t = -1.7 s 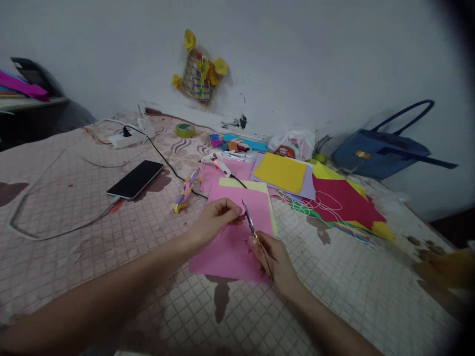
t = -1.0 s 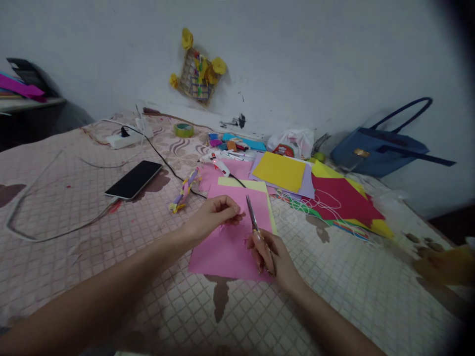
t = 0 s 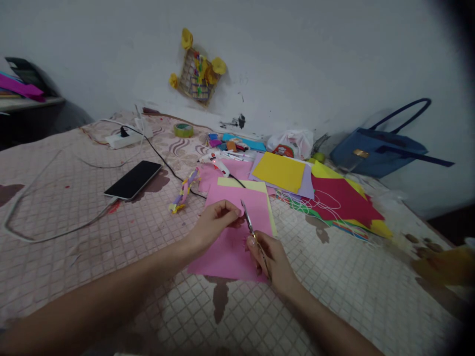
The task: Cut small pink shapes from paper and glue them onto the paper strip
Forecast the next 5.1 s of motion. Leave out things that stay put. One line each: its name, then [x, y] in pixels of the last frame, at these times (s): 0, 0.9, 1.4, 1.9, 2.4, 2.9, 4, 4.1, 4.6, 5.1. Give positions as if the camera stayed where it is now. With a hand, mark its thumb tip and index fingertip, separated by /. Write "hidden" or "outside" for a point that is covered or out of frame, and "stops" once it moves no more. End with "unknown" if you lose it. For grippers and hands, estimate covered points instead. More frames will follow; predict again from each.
gold-handled scissors: [253, 235] [253, 235] [252, 235] [263, 223] [269, 221] [259, 226] [255, 233] stops
small pink paper piece: [242, 213] [241, 213] [241, 212] [249, 241] [250, 231] [242, 214] [239, 208] stops
left hand: [243, 212]/[240, 216] [242, 212]/[240, 217] [242, 212]/[241, 217] [252, 243]/[249, 245] [253, 235]/[247, 236] [244, 214]/[239, 217] [241, 209]/[237, 213] stops
right hand: [246, 239]/[247, 252] [246, 239]/[247, 253] [245, 241]/[248, 254] [252, 236]/[256, 240] [256, 231]/[258, 235] [256, 229]/[252, 245] [249, 237]/[253, 252] [249, 238]/[253, 252] [247, 240]/[253, 253] [247, 242]/[255, 255]

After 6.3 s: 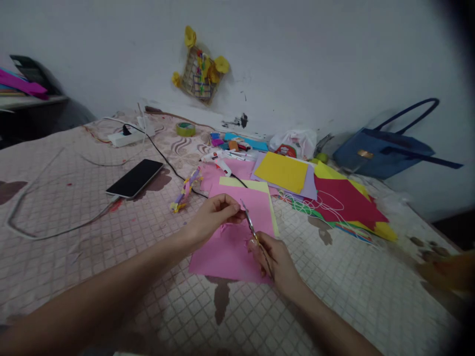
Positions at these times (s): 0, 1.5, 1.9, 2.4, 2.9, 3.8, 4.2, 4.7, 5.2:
right hand: [248, 242]/[249, 253] [256, 239]/[255, 256] [256, 239]/[258, 256] [254, 239]/[257, 256] [252, 240]/[259, 257] [251, 241]/[260, 258] [251, 242]/[260, 259] [253, 240]/[254, 256] [252, 239]/[254, 253]

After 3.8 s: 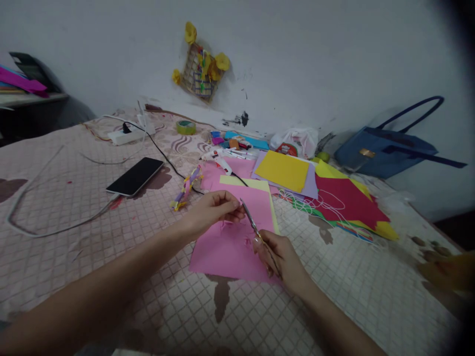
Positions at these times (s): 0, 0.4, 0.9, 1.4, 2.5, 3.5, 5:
gold-handled scissors: [257, 232] [257, 233] [257, 233] [257, 231] [268, 221] [255, 231] [264, 225]
small pink paper piece: [240, 204] [240, 203] [240, 204] [241, 208] [253, 233] [246, 213] [246, 215]
left hand: [241, 203]/[238, 208] [239, 202]/[237, 206] [240, 203]/[237, 207] [242, 207]/[238, 210] [254, 232]/[251, 236] [246, 211]/[244, 216] [245, 213]/[243, 216]
right hand: [251, 240]/[260, 257] [252, 241]/[261, 257] [253, 239]/[254, 255] [252, 238]/[254, 252] [255, 235]/[257, 239] [251, 238]/[254, 253] [256, 232]/[258, 244]

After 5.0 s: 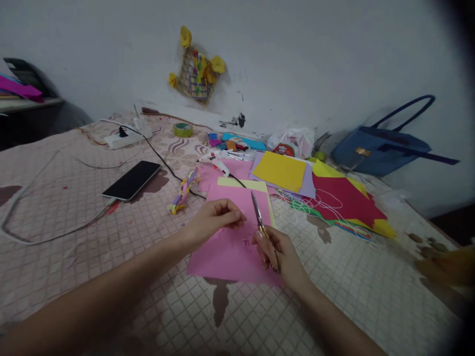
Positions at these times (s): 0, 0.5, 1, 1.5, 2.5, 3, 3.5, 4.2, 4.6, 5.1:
gold-handled scissors: [261, 226] [269, 219] [266, 222] [260, 224] [262, 224] [267, 221] [255, 231] stops
small pink paper piece: [243, 217] [250, 230] [250, 240] [250, 239] [249, 241] [250, 231] [242, 214] [242, 214] [242, 213] [241, 210]
left hand: [242, 215]/[241, 218] [250, 231]/[246, 233] [252, 234]/[250, 243] [253, 240]/[252, 237] [251, 246]/[252, 236] [251, 232]/[246, 236] [241, 213]/[238, 218] stops
right hand: [254, 234]/[256, 246] [255, 235]/[256, 236] [254, 238]/[258, 244] [255, 234]/[261, 246] [250, 240]/[254, 242] [254, 232]/[258, 244] [252, 237]/[253, 252] [250, 239]/[252, 252] [251, 240]/[253, 253] [249, 241]/[257, 255]

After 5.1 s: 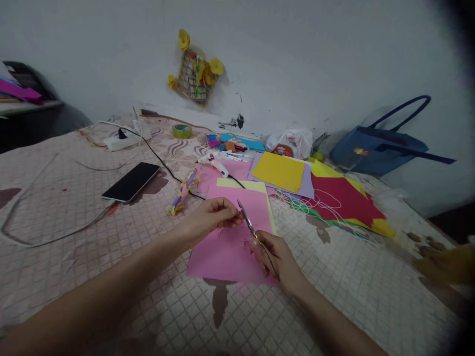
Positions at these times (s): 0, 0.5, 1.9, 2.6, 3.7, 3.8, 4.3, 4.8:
gold-handled scissors: [254, 233] [253, 233] [253, 232] [261, 224] stops
small pink paper piece: [240, 211] [241, 212] [243, 215] [219, 209] hidden hidden hidden hidden
left hand: [240, 211]/[237, 215] [240, 211]/[238, 215] [241, 214]/[240, 217] [219, 210]/[218, 214] [225, 221]/[227, 222] [227, 221]/[227, 222] [223, 224]/[225, 225] [225, 222]/[224, 226]
right hand: [248, 242]/[256, 255] [252, 239]/[248, 252] [248, 240]/[251, 254] [257, 230]/[258, 243] [254, 231]/[257, 244] [253, 231]/[256, 244] [253, 232]/[257, 243] [256, 228]/[257, 239]

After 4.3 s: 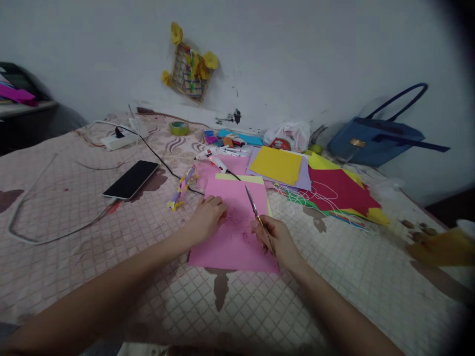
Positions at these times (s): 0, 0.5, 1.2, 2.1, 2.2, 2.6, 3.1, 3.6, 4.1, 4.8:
gold-handled scissors: [257, 216] [259, 213] [260, 212] [250, 223] [250, 223] [251, 223] [258, 214] [260, 211] [259, 212] [258, 215]
small pink paper piece: [224, 216] [224, 215] [245, 226] [237, 204] [237, 204] [236, 204] [245, 222] [250, 227] [247, 230] [241, 215]
left hand: [223, 217]/[224, 218] [224, 216]/[223, 219] [247, 225]/[244, 230] [238, 205]/[234, 209] [237, 206]/[235, 210] [237, 206]/[233, 209] [240, 218]/[241, 221] [246, 230]/[252, 232] [250, 231]/[249, 228] [243, 214]/[239, 218]
right hand: [251, 223]/[255, 234] [253, 220]/[255, 230] [251, 226]/[252, 230] [248, 228]/[250, 244] [247, 229]/[249, 244] [248, 229]/[251, 244] [253, 222]/[255, 237] [252, 224]/[258, 234] [252, 227]/[255, 235] [257, 219]/[252, 235]

